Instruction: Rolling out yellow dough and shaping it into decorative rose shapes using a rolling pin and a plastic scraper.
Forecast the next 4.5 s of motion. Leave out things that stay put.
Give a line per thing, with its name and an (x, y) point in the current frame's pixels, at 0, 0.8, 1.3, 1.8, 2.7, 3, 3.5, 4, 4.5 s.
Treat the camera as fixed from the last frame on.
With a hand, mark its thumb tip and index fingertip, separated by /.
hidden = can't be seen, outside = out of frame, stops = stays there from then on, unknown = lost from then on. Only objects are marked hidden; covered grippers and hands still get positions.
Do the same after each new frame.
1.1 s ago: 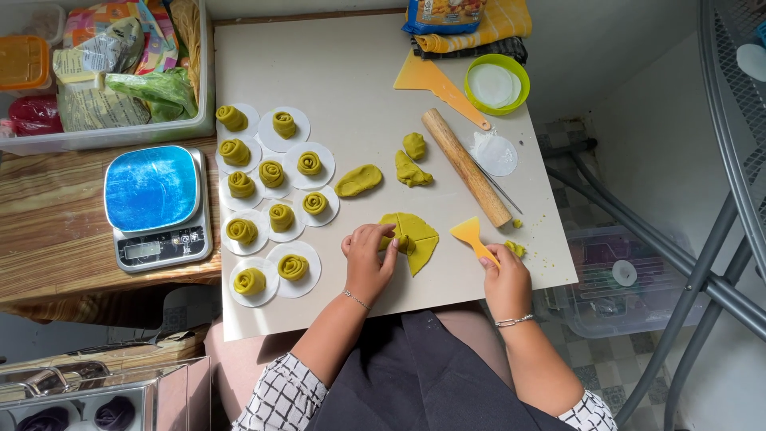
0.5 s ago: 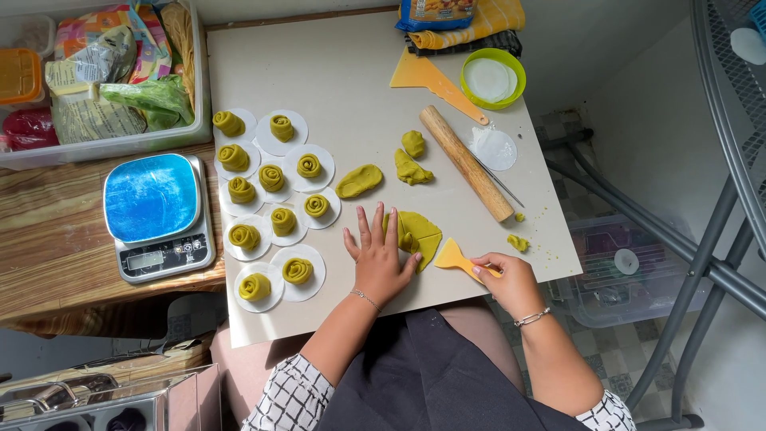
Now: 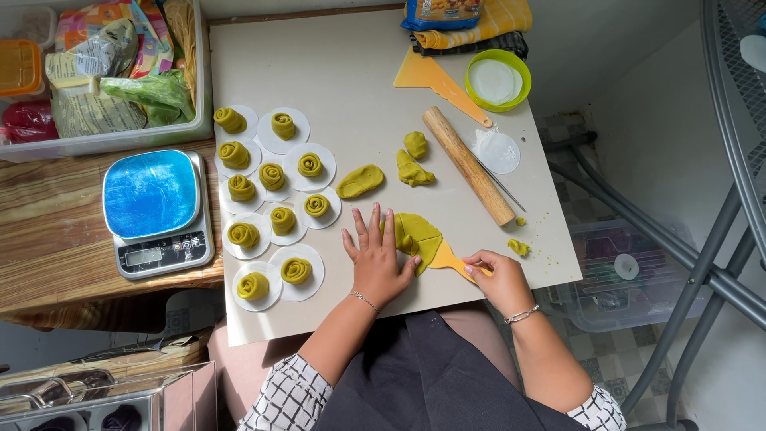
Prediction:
small yellow plastic scraper: (450, 260) (441, 268) (439, 269) (440, 270) (452, 253) (449, 261) (472, 239) (449, 213) (429, 211)
left hand: (418, 260)/(390, 212) (415, 259)/(392, 212) (415, 261)/(394, 212) (417, 262)/(396, 215) (419, 265)/(397, 216) (421, 265)/(398, 217) (411, 257)/(396, 220) (406, 247)/(406, 231) (402, 244)/(407, 233)
right hand: (471, 267)/(466, 260) (455, 275)/(451, 270) (454, 279)/(450, 273) (452, 281)/(450, 275) (476, 265)/(468, 256) (471, 269)/(463, 263) (492, 249)/(495, 244) (468, 197)/(465, 196) (439, 192)/(437, 195)

